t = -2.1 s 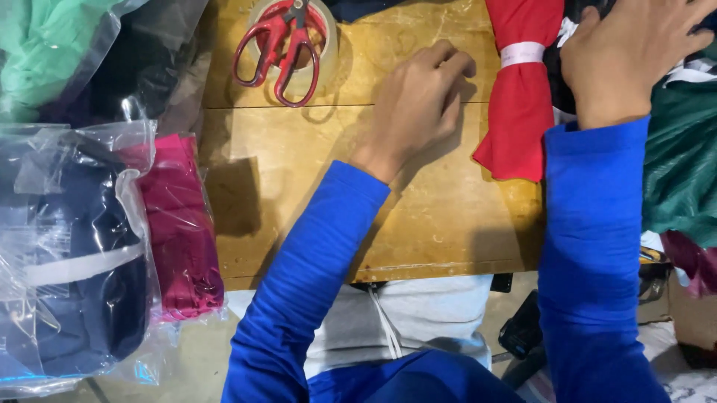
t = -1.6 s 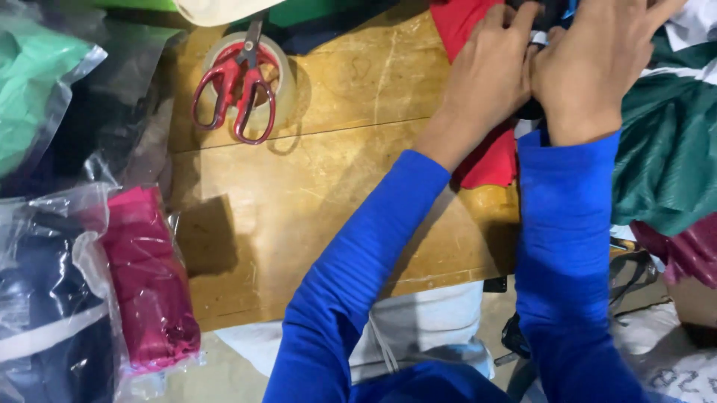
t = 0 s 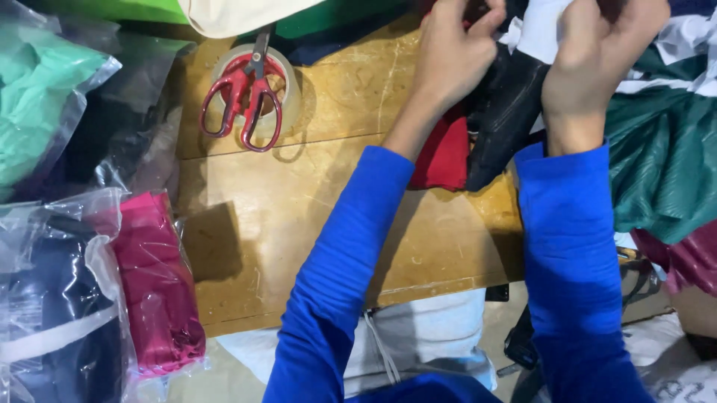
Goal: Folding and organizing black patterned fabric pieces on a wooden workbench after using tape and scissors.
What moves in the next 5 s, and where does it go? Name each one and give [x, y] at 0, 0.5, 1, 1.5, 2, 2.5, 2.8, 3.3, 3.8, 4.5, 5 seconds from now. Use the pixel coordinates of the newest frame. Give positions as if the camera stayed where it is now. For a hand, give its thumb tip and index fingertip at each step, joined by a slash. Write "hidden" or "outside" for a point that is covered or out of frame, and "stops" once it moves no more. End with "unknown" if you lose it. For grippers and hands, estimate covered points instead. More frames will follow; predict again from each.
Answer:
black patterned fabric piece: [527, 78] [441, 89] [331, 144] [340, 150] [339, 131] [364, 148] [367, 149] [361, 152] stops
white fabric tie strip: [541, 28] [447, 54] [403, 81] [366, 105] [334, 126] [366, 143] [365, 141] [355, 137] stops
small black fabric bundle with white band: [499, 56] [391, 49] [309, 103] [320, 110] [364, 64] [415, 80] [429, 76] stops
red fabric bundle with white band: [446, 106] [380, 149] [442, 60] [491, 63] stops
left hand: [494, 18]/[498, 11] [361, 19]/[366, 2] [369, 88]/[359, 66] [361, 113]/[351, 63] [316, 95]/[291, 40] [353, 100]/[303, 48] [345, 103]/[319, 41] [344, 117]/[346, 117] [343, 143]/[355, 137] [355, 148]/[353, 143] [354, 152]/[355, 145]

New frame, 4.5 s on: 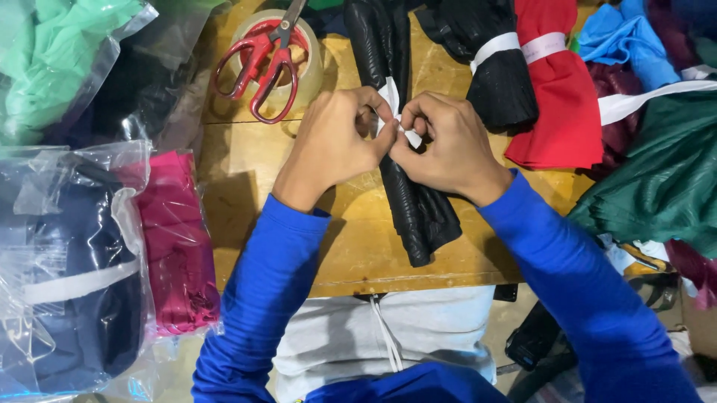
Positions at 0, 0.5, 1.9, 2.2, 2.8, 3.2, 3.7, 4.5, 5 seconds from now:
white fabric tie strip: [397, 118] [396, 118] [394, 114] [394, 119] [410, 126] [401, 121] [402, 122] [400, 118] [399, 126]
left hand: [391, 128]/[388, 123] [389, 133]/[390, 126] [388, 113]/[381, 126] [383, 106]/[372, 129] [396, 125]/[413, 118] [368, 121]/[392, 113] [380, 116]/[394, 116] [378, 101]/[395, 107] [384, 121]/[400, 116]
right hand: [399, 132]/[407, 129] [402, 133]/[406, 132] [413, 125]/[417, 127] [404, 126]/[408, 121] [445, 127]/[433, 139] [435, 108]/[425, 109] [446, 95]/[418, 95] [451, 92]/[419, 89] [452, 79]/[408, 109]

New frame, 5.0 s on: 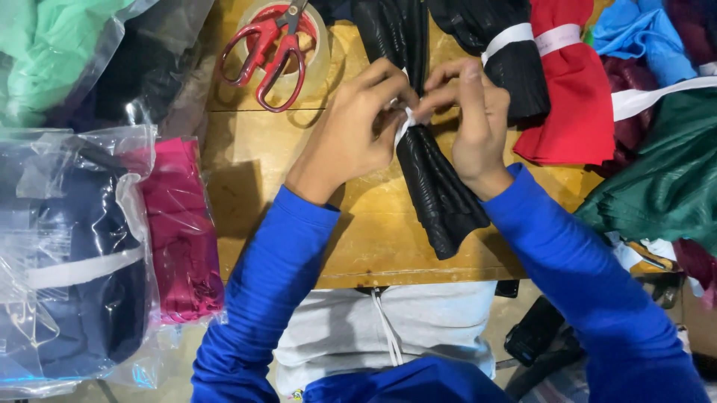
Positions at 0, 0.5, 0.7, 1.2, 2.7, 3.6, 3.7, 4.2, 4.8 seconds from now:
white fabric tie strip: [408, 118] [412, 115] [403, 110] [401, 104] [404, 107] [396, 103] [393, 104] [402, 110] [401, 114]
left hand: [392, 113]/[408, 107] [387, 111]/[408, 109] [372, 108]/[396, 104] [368, 108]/[394, 105] [390, 103]/[396, 107] [372, 89]/[386, 78] [374, 85]/[385, 77] [374, 89]/[397, 51] [378, 99]/[390, 84]
right hand: [464, 70]/[417, 101] [463, 87]/[437, 107] [421, 99]/[418, 115] [408, 110]/[415, 112] [410, 110]/[415, 111] [424, 109]/[425, 112] [417, 108]/[420, 107] [420, 103]/[418, 98] [418, 112]/[401, 97]

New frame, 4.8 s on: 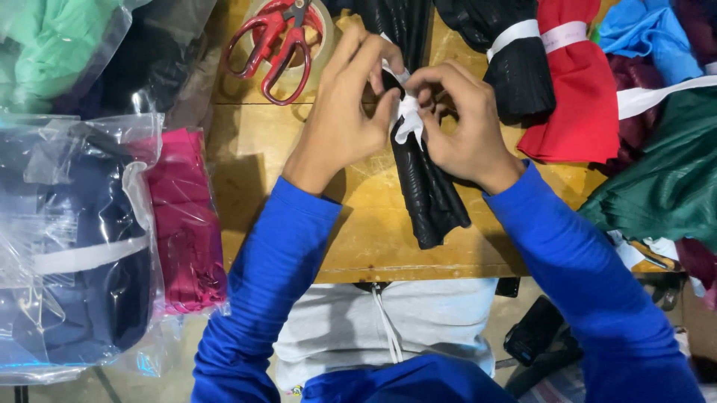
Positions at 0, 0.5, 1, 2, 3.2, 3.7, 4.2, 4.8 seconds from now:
black patterned fabric piece: [411, 121] [413, 121] [414, 121] [414, 118] [408, 122] [406, 123] [396, 124] [387, 119]
white fabric tie strip: [407, 110] [407, 100] [417, 107] [432, 104] [448, 36] stops
left hand: [385, 93]/[397, 78] [392, 118]/[400, 102] [395, 112]/[396, 104] [360, 103]/[379, 72] [405, 111]/[376, 97] [387, 122]/[368, 98] [367, 97]/[349, 84] [359, 99]/[349, 86]
right hand: [424, 108]/[407, 92] [417, 109]/[414, 92] [407, 112]/[419, 103] [451, 83]/[441, 80] [421, 96]/[431, 74] [423, 93]/[431, 72] [413, 100]/[433, 69] [569, 31]/outside

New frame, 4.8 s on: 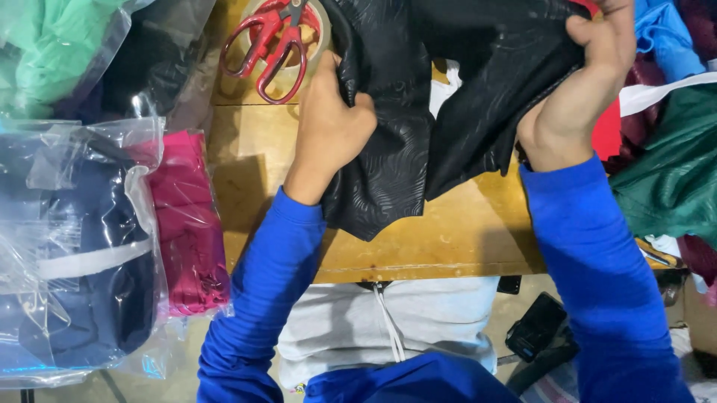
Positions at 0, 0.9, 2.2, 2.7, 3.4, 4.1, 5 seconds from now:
black patterned fabric piece: [387, 118] [418, 123] [398, 148] [428, 110] [404, 128] [406, 128] [436, 140]
black patterned fabric piece: [499, 90] hidden [470, 38] stops
small black fabric bundle with white band: [518, 37] [518, 37] [518, 37] [539, 42] [534, 34] stops
red fabric bundle with white band: [594, 67] [594, 67] [594, 67] [578, 32] [586, 21] stops
left hand: [358, 98]/[349, 85] [378, 92]/[394, 75] [403, 117]/[388, 47] [380, 102]/[392, 85] [533, 293]/[531, 300] [485, 220]/[496, 187] [380, 136]/[397, 30]
right hand: [569, 28]/outside [489, 55]/[482, 13] [421, 170]/[380, 106] [468, 98]/[471, 28] [422, 131]/[393, 111] [418, 122]/[400, 102] [454, 145]/[422, 114]

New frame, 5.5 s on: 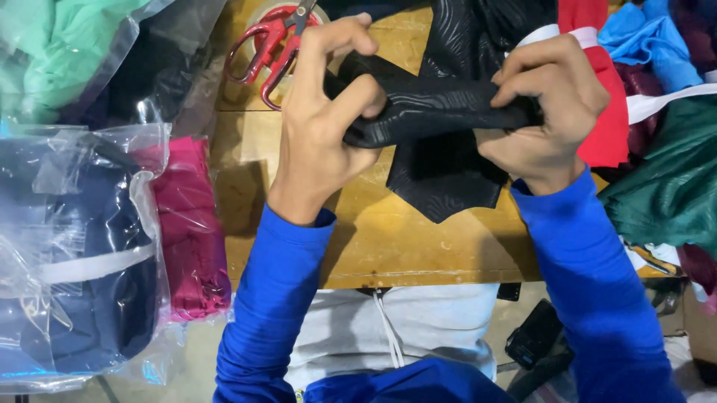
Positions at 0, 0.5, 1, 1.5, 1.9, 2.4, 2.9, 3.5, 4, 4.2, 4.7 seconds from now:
black patterned fabric piece: [437, 129] [444, 176] [430, 187] [402, 184] [395, 169] [406, 147] [411, 138] [413, 155] [431, 229] [412, 201] [409, 197]
small black fabric bundle with white band: [536, 31] [536, 31] [536, 31] [557, 36] [550, 42] stops
left hand: [358, 99]/[363, 114] [359, 190]/[358, 174] [394, 198]/[360, 204] [374, 167]/[386, 132] [366, 139]/[374, 120] [360, 100]/[371, 98] [364, 86]/[380, 85] [375, 166]/[363, 167] [380, 197]/[411, 177] [360, 123]/[352, 114] [321, 129]/[312, 114]
right hand: [484, 79]/[496, 103] [430, 102]/[468, 71] [496, 107]/[485, 71] [488, 95]/[478, 49] [413, 134]/[414, 116] [440, 93]/[435, 88] [461, 92]/[459, 88] [456, 120]/[455, 113] [485, 163]/[459, 154] [457, 106]/[459, 96] [472, 97]/[468, 85]

